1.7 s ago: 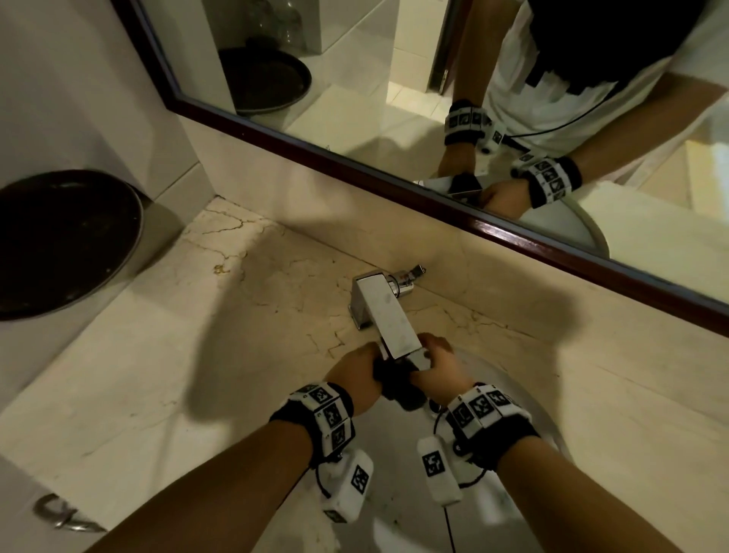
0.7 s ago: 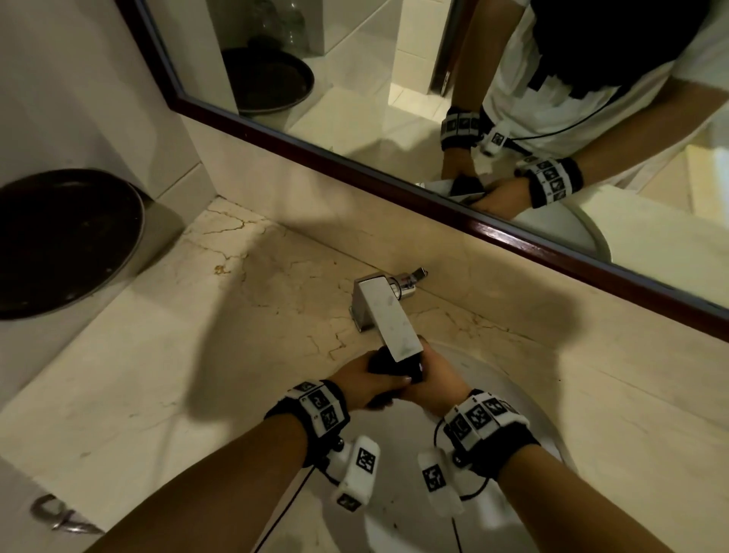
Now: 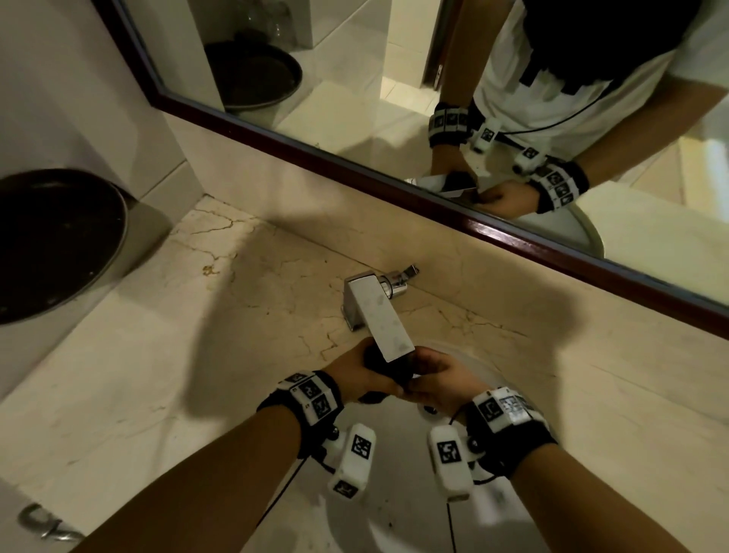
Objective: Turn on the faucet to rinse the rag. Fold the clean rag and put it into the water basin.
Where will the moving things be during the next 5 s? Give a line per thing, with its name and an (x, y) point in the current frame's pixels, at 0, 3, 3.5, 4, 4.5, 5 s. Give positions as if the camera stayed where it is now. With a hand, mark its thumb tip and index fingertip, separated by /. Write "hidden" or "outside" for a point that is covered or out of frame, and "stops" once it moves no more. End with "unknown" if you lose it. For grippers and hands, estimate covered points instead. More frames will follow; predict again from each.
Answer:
dark green rag: (387, 371) outside (431, 532) (432, 498) (416, 494) (329, 510)
left hand: (401, 392)/(404, 349) outside/(475, 531) unknown
right hand: (410, 392)/(392, 360) outside outside unknown

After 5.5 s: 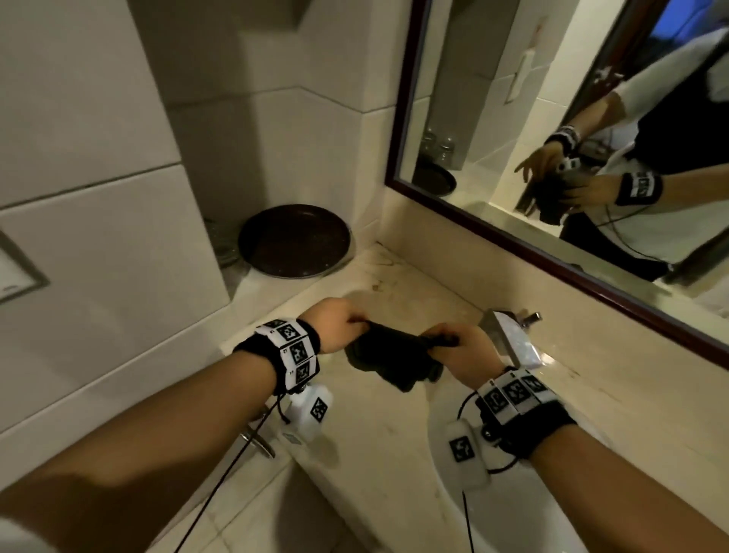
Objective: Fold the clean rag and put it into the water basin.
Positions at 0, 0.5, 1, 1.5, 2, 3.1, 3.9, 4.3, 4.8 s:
dark green rag: (394, 355) (365, 332) (362, 334) (365, 318) (362, 379) (367, 406) (362, 398) (364, 398) (362, 377)
left hand: (367, 324)/(370, 328) (350, 309)/(340, 299) (315, 287)/(316, 284) (314, 330)/(322, 331) (307, 378)/(308, 380) (300, 368)/(304, 376) (304, 374)/(309, 364) (354, 387)/(356, 381) (360, 364)/(361, 367)
right hand: (431, 351)/(417, 344) (396, 317)/(407, 320) (421, 297)/(419, 293) (427, 335)/(414, 339) (422, 376)/(413, 370) (428, 385)/(420, 390) (413, 388)/(405, 388) (384, 413)/(375, 411) (365, 386)/(370, 397)

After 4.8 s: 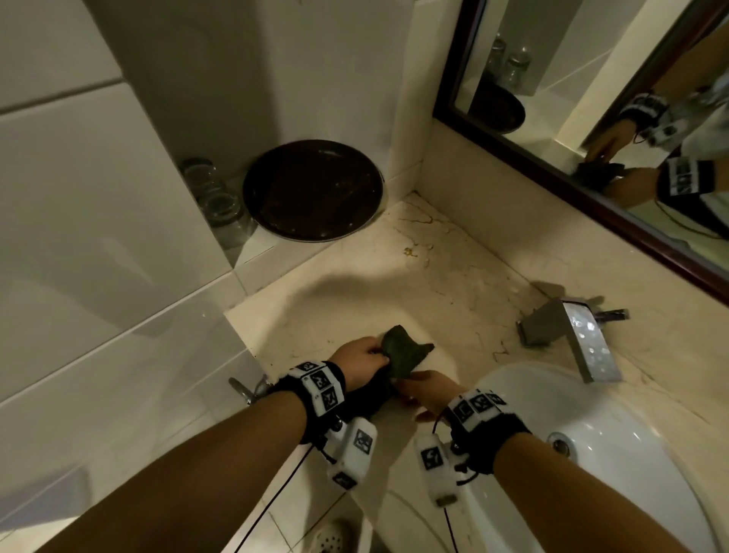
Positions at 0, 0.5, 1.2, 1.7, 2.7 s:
dark green rag: (387, 367) (390, 363) (420, 362) (387, 328) (329, 203)
left hand: (386, 356)/(386, 359) (383, 352)/(385, 324) (403, 338)/(412, 324) (371, 360)/(383, 338) (303, 208)/(275, 165)
right hand: (391, 381)/(394, 391) (405, 352)/(411, 333) (434, 350)/(432, 336) (421, 294)/(421, 290) (349, 222)/(350, 195)

